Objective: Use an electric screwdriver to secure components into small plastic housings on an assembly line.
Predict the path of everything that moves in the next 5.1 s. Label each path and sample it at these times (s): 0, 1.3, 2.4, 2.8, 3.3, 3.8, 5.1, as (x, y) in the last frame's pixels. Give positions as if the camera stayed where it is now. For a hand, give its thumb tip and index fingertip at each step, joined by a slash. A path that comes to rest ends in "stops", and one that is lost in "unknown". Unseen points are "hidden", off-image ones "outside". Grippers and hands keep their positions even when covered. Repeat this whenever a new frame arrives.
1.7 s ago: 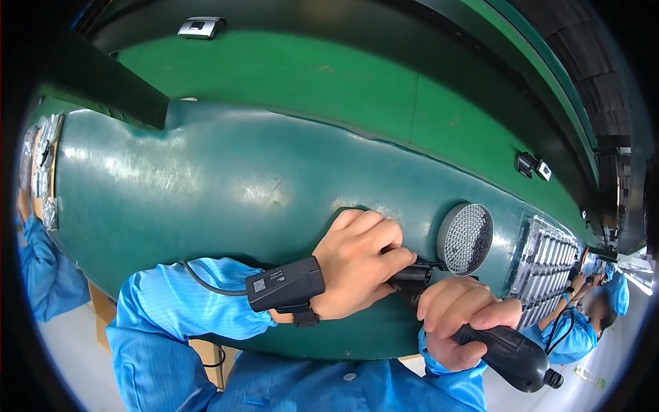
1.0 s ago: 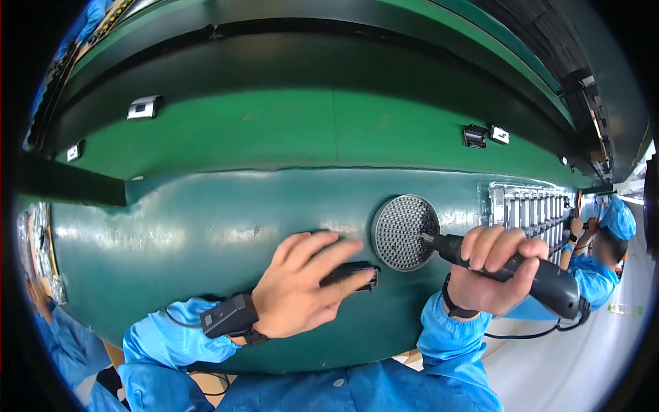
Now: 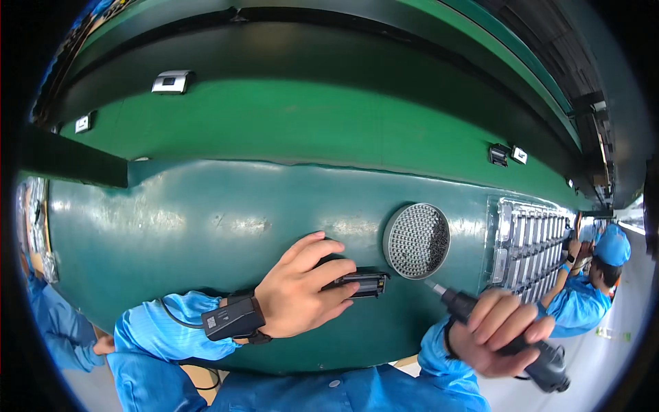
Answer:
black electric screwdriver: (505, 334) (483, 322) (500, 314) (502, 303) (498, 286) (490, 330) (453, 341)
black and silver plastic housing: (353, 283) (336, 262) (418, 129) stops
black and silver plastic housing: (172, 81) (172, 81) (329, 290) (329, 291) (333, 294) (336, 283) (337, 284)
left hand: (343, 302)/(352, 290) (324, 270)/(330, 258) (321, 312)/(333, 299) (322, 311)/(340, 296) (322, 311)/(346, 295) (328, 300)/(346, 279) (337, 301)/(349, 285)
right hand: (530, 357)/(527, 331) (474, 329)/(472, 296) (497, 316)/(495, 287) (516, 313)/(508, 282) (508, 297)/(499, 267) (514, 348)/(506, 316) (469, 364)/(455, 327)

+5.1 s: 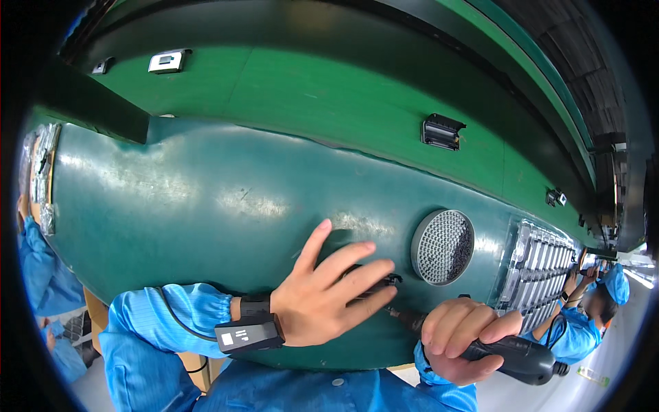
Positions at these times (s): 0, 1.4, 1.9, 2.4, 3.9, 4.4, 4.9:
black electric screwdriver: (486, 347) (495, 357) (486, 364) (472, 352) (519, 320) (519, 304) (522, 331)
black and silver plastic housing: (371, 284) (369, 286) (366, 284) (363, 283) (347, 283) (350, 283) (353, 286)
left hand: (365, 301)/(381, 287) (369, 336)/(360, 321) (355, 303)/(373, 286) (355, 295)/(360, 292) (310, 308)/(338, 277) (315, 310)/(336, 272) (329, 306)/(353, 275)
right hand: (499, 368)/(489, 334) (519, 376)/(502, 345) (488, 395)/(491, 354) (476, 382)/(478, 339) (527, 332)/(527, 304) (528, 300)/(522, 286) (559, 338)/(549, 318)

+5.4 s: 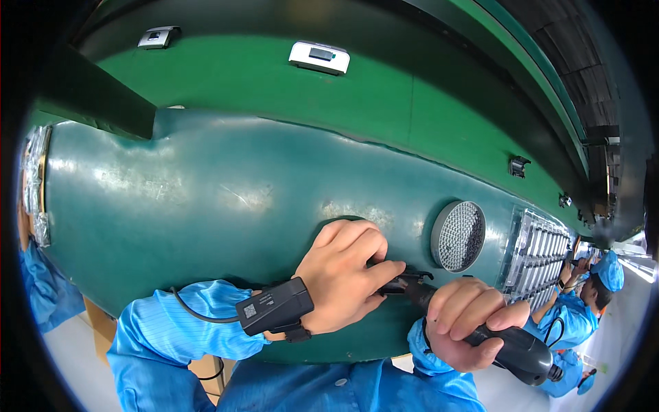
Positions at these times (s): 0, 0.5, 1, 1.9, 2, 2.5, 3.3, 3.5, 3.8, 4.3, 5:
black electric screwdriver: (488, 336) (488, 334) (503, 327) (487, 340) (486, 340) (486, 338) (534, 321) (532, 312) (530, 301) (528, 314) (477, 348)
black and silver plastic housing: (398, 282) (399, 280) (400, 280) (400, 280) (399, 280) (398, 281) (386, 278) (381, 281) (379, 284) (384, 281) (399, 282)
left hand: (376, 295)/(401, 270) (374, 297)/(401, 270) (379, 305)/(387, 290) (375, 304)/(402, 271) (375, 304)/(402, 271) (376, 304)/(400, 271) (361, 302)/(383, 270) (357, 305)/(375, 272) (351, 311)/(371, 275) (359, 306)/(379, 270) (372, 301)/(402, 271)
right hand: (499, 350)/(498, 318) (481, 346)/(486, 316) (518, 344)/(511, 316) (483, 363)/(488, 325) (483, 360)/(487, 324) (467, 351)/(480, 317) (543, 329)/(540, 309) (535, 321)/(536, 301) (534, 311)/(533, 292) (534, 324)/(531, 303) (479, 369)/(482, 340)

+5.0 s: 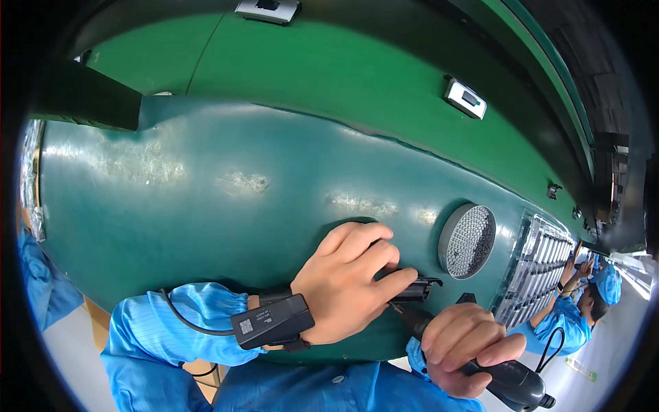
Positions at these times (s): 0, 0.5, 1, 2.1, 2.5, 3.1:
black electric screwdriver: (482, 365) (477, 363) (469, 369) (464, 376) (532, 338) (532, 324)
black and silver plastic housing: (409, 287) (409, 288) (408, 289) (407, 288) (399, 288) (394, 289)
left hand: (380, 304)/(413, 278) (380, 302)/(411, 280) (379, 302)/(412, 280) (375, 302)/(414, 278) (372, 308)/(411, 277) (364, 310)/(396, 281)
right hand: (482, 386)/(488, 356) (468, 387)/(482, 354) (453, 394)/(471, 359) (431, 391)/(458, 357) (550, 356)/(550, 334) (540, 333)/(540, 315)

